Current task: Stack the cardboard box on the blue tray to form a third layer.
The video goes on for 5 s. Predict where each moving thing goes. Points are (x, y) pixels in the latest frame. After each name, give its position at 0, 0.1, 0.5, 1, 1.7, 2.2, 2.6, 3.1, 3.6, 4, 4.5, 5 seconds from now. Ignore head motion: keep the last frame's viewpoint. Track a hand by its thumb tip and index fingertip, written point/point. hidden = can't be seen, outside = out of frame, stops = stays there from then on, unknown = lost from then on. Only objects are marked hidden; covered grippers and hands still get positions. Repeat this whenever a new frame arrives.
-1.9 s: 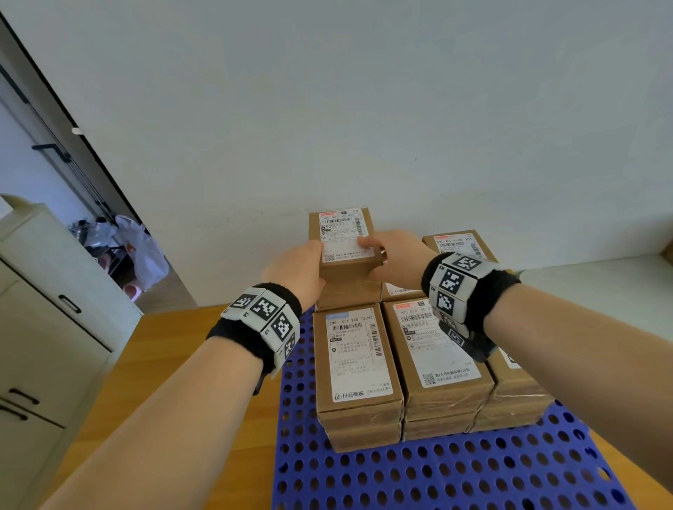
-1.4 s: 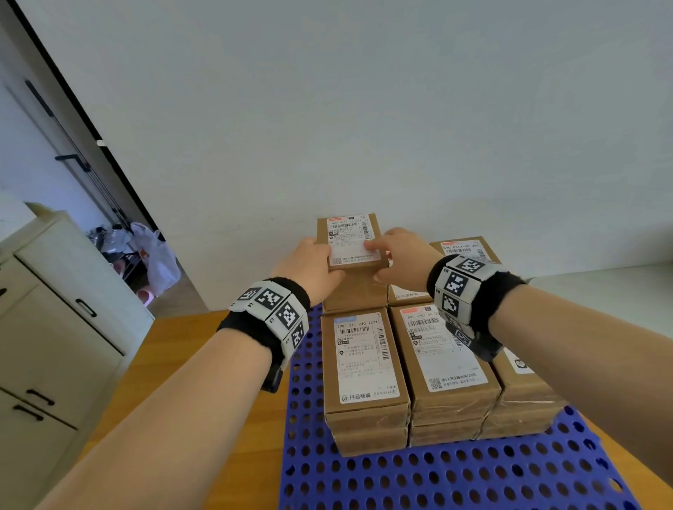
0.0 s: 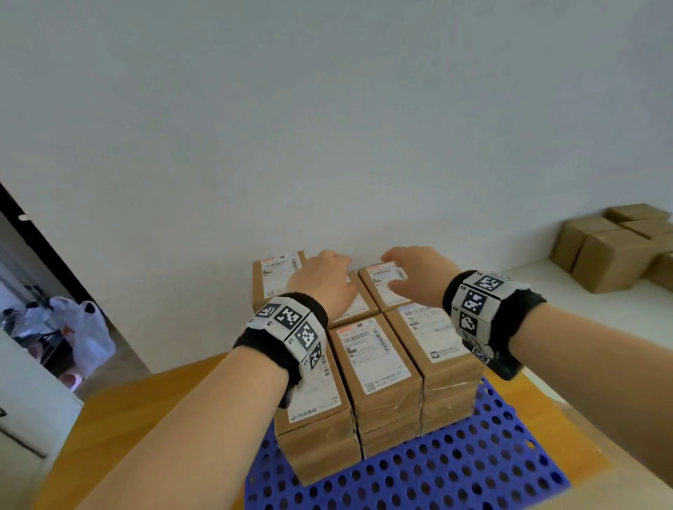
cardboard box with white shipping label: (612, 261) (612, 261) (612, 261) (612, 261) (612, 261) (615, 254) (622, 266) (631, 272) (582, 250) (515, 267) (391, 267) (359, 277)
left hand: (357, 276)/(349, 261) (385, 271)/(376, 260) (599, 261)/(571, 239) outside (658, 218)/(638, 211) (618, 242)/(600, 240) (628, 255)/(601, 240) (632, 270)/(621, 261) (582, 254)/(565, 228) (531, 272)/(504, 248) (392, 275)/(377, 262) (345, 280)/(345, 280)
right hand: (390, 277)/(380, 253) (418, 272)/(409, 250) (652, 265)/(630, 242) outside outside (646, 235)/(639, 237) (654, 265)/(636, 242) (662, 280)/(654, 254) (621, 263)/(607, 232) (557, 282)/(536, 243) (421, 280)/(406, 247) (378, 286)/(373, 253)

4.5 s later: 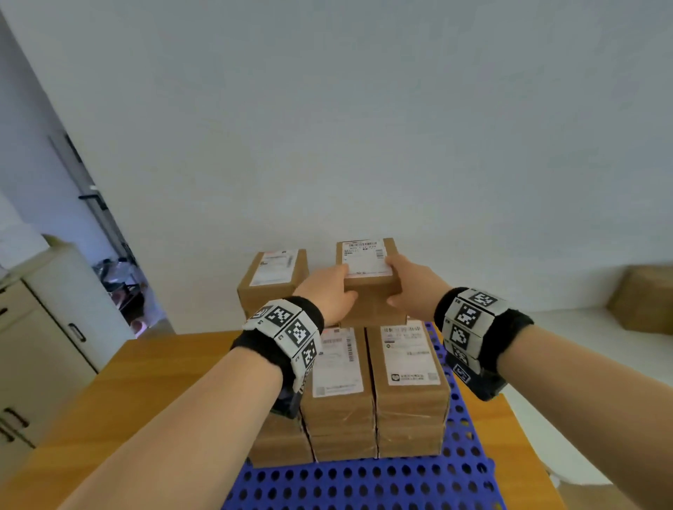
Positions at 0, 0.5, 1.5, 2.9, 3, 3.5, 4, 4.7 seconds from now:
cardboard box with white shipping label: (369, 279) (337, 281) (325, 280) stops
left hand: (356, 286)/(350, 271) (321, 283)/(325, 283) (297, 278)/(285, 285) (299, 283)/(292, 276) (298, 283)/(292, 273) (297, 283)/(290, 277) (297, 282)/(294, 271) (290, 289)/(290, 278)
right hand: (389, 296)/(386, 261) (351, 295)/(359, 261) (337, 296)/(343, 265) (335, 295)/(334, 270) (335, 295)/(333, 270) (335, 291)/(330, 268) (336, 291)/(329, 268) (331, 295)/(335, 258)

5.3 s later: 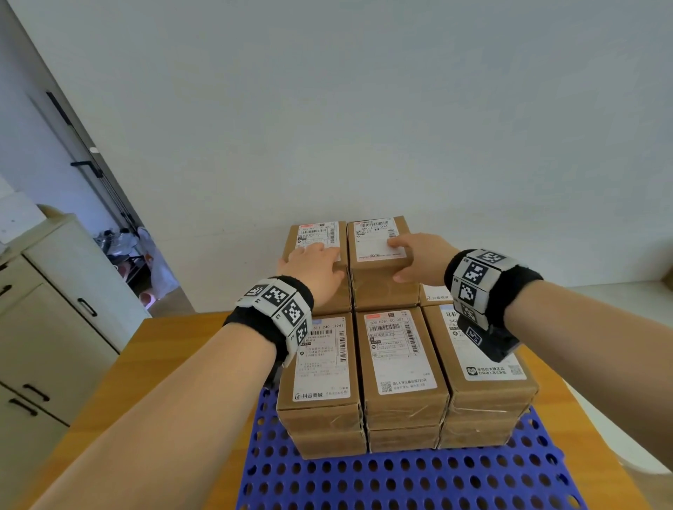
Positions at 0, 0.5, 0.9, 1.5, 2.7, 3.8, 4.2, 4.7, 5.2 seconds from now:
cardboard box with white shipping label: hidden hidden outside outside outside outside outside (522, 244) (468, 257)
left hand: (342, 269)/(337, 257) (363, 260)/(358, 244) (477, 266)/(470, 243) outside outside outside outside (545, 268)/(513, 222) (478, 263)/(456, 246)
right hand: (393, 274)/(391, 236) (410, 278)/(407, 234) (519, 287)/(526, 234) outside outside outside outside (579, 263)/(556, 226) (508, 272)/(496, 244)

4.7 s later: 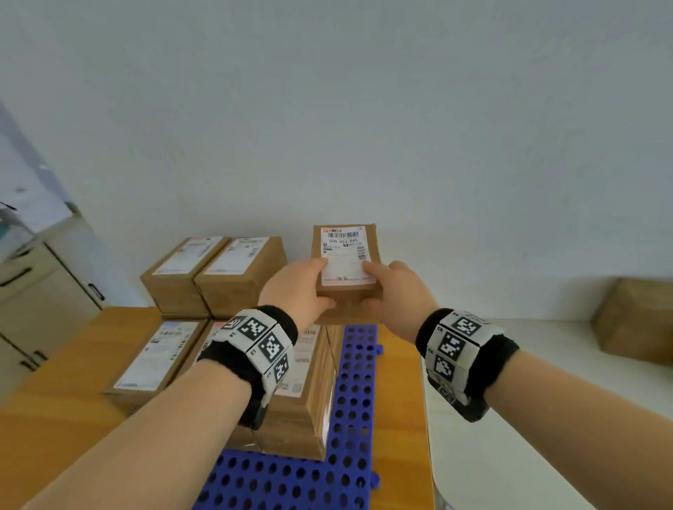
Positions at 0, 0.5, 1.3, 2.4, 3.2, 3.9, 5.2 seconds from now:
cardboard box with white shipping label: (347, 271) (316, 279) (309, 276) stops
left hand: (336, 296)/(324, 251) (287, 286)/(285, 269) (246, 279)/(250, 257) (247, 280)/(251, 254) (246, 283)/(250, 256) (272, 279)/(281, 248) outside
right hand: (363, 295)/(362, 258) (316, 297)/(323, 269) (291, 286)/(303, 264) (306, 288)/(303, 264) (286, 293)/(285, 270) (306, 305)/(312, 263) outside

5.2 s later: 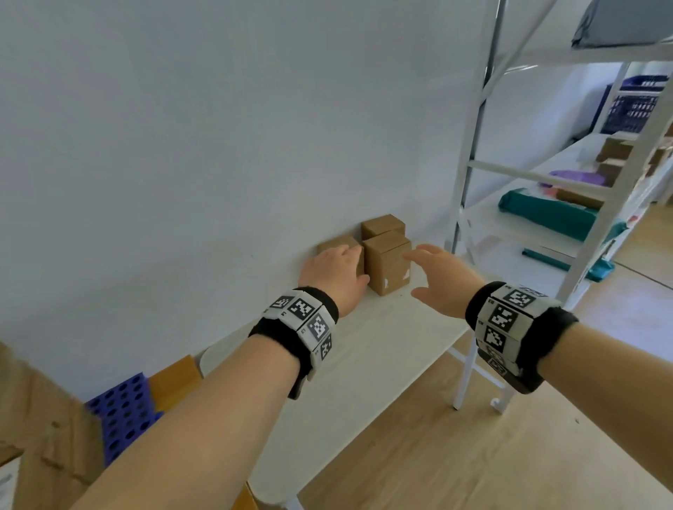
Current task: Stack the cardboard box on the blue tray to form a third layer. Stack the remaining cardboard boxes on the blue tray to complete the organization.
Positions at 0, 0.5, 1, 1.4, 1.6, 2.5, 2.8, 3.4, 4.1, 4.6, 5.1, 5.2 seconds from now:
cardboard box with white shipping label: (387, 263) (387, 263) (386, 256) (394, 261) (399, 268) (355, 291) (296, 296) (58, 428) outside outside outside outside
left hand: (366, 270)/(358, 245) (379, 254)/(371, 243) (386, 252)/(379, 244) (391, 255)/(381, 247) (398, 263)/(379, 237) (334, 305)/(333, 279) (268, 323)/(263, 289) outside outside outside outside outside
right hand: (419, 280)/(409, 261) (410, 256)/(404, 241) (399, 250)/(397, 242) (404, 247)/(411, 238) (407, 264)/(409, 230) (367, 311)/(366, 272) (313, 323)/(307, 277) (59, 494)/(49, 404) outside outside outside outside

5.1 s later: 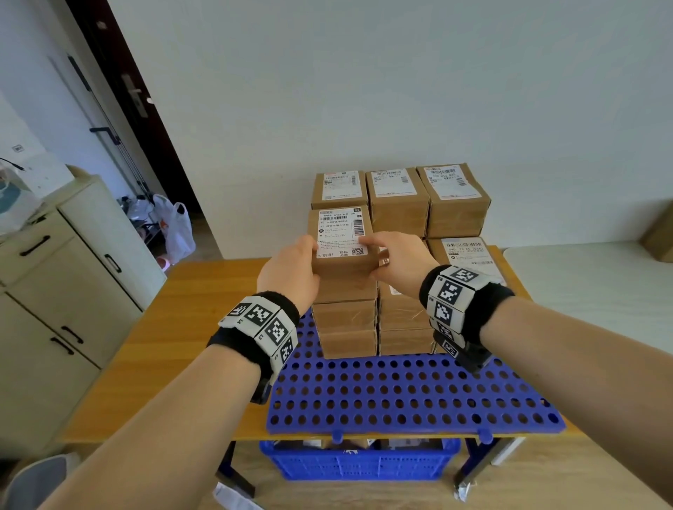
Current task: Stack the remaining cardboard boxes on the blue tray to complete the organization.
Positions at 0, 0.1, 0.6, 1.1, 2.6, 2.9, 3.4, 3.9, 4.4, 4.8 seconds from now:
left hand: (314, 268)/(315, 246) (314, 268)/(315, 246) (314, 267)/(315, 245) (317, 266)/(317, 240) (367, 261)/(365, 232) (460, 266)/(459, 237) outside outside outside outside
right hand: (372, 273)/(359, 236) (373, 271)/(359, 236) (373, 270)/(359, 236) (372, 268)/(362, 236) (411, 270)/(407, 238) (512, 272)/(505, 241) outside outside outside outside

